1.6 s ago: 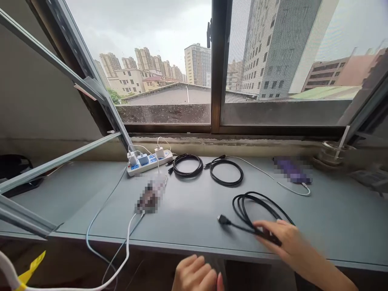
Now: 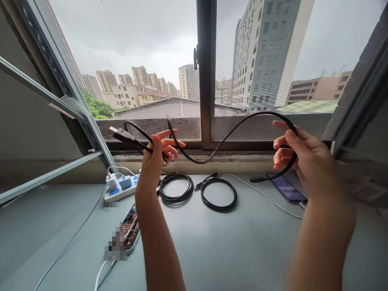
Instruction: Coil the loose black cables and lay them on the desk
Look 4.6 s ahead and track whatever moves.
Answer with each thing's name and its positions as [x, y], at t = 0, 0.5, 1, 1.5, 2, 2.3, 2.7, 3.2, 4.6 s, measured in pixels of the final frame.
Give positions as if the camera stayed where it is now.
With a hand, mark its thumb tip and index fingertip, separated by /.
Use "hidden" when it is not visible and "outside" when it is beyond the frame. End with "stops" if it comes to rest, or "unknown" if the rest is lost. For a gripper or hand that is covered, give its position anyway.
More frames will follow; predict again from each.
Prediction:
black cable: [209, 155] [218, 163] [252, 158] [244, 153] [234, 149] [234, 156] [239, 161] [243, 160] [230, 184]
left hand: [154, 132]/[177, 134] [149, 126]/[170, 138] [244, 191]/[245, 197] [210, 232]/[239, 164] [200, 145]/[195, 132] [222, 146]/[222, 140] [234, 161]/[235, 155] [219, 141]/[210, 126] unknown
right hand: [284, 131]/[274, 125] [281, 134]/[274, 145] [253, 133]/[260, 142] [272, 131]/[279, 131] [267, 136]/[264, 125] [243, 148]/[248, 129] [237, 158]/[239, 134] [249, 165]/[237, 134] [221, 183]/[218, 144]

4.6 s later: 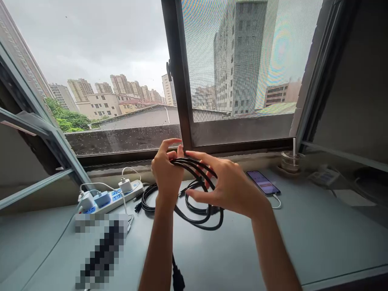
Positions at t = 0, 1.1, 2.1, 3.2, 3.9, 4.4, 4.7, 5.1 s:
black cable: [197, 190] [209, 185] [224, 176] [210, 159] [199, 160] [205, 159] [208, 159] [209, 159]
right hand: [189, 189]/[185, 154] [205, 161]/[204, 140] [219, 156]/[221, 131] [213, 158]/[222, 134] [209, 147]/[210, 129] [216, 143]/[215, 137] [218, 142]/[217, 138] [218, 141]/[219, 138]

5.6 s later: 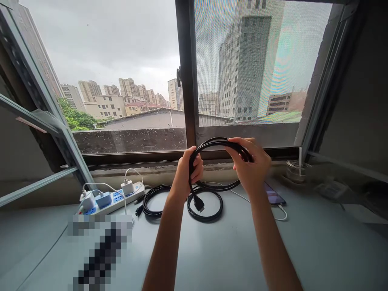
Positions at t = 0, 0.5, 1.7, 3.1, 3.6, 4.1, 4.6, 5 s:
black cable: [218, 164] [211, 164] [212, 162] [205, 172] [210, 172] [207, 162] [203, 163] [203, 170]
left hand: [197, 146]/[194, 165] [203, 146]/[186, 169] [189, 143]/[178, 170] [196, 147]/[184, 169] [209, 156]/[201, 167] [204, 161]/[205, 167] [199, 163]/[199, 177] [194, 166]/[194, 177]
right hand: [228, 146]/[229, 143] [217, 152]/[226, 135] [216, 155]/[224, 167] [211, 158]/[208, 145] [219, 152]/[215, 146] [219, 151]/[213, 144] [213, 151]/[210, 145] [213, 154]/[211, 147]

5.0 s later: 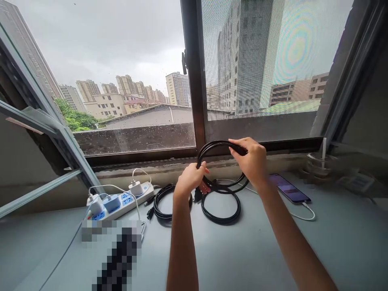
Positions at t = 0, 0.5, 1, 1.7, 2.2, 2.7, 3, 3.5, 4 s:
black cable: [223, 167] [222, 197] [220, 199] [220, 203] [221, 203] [224, 204] [224, 204] [222, 201] [222, 201]
left hand: [209, 162]/[210, 174] [210, 200]/[206, 205] [206, 195]/[197, 198] [207, 187]/[201, 194] [205, 188]/[202, 198] [190, 181]/[190, 188] [178, 184]/[180, 191] [177, 188]/[172, 197] [169, 186]/[165, 195]
right hand: [232, 147]/[228, 140] [224, 185]/[227, 183] [225, 190]/[228, 189] [225, 191]/[222, 188] [225, 191]/[222, 186] [226, 191]/[227, 190] [227, 193]/[225, 189] [225, 183]/[226, 183] [263, 136]/[265, 138]

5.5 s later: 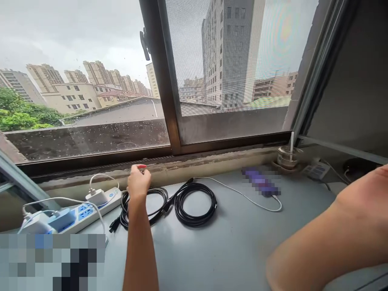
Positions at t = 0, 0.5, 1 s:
black cable: [144, 200] [130, 165] hidden
left hand: [148, 172]/[146, 168] [104, 143]/[103, 146] unknown

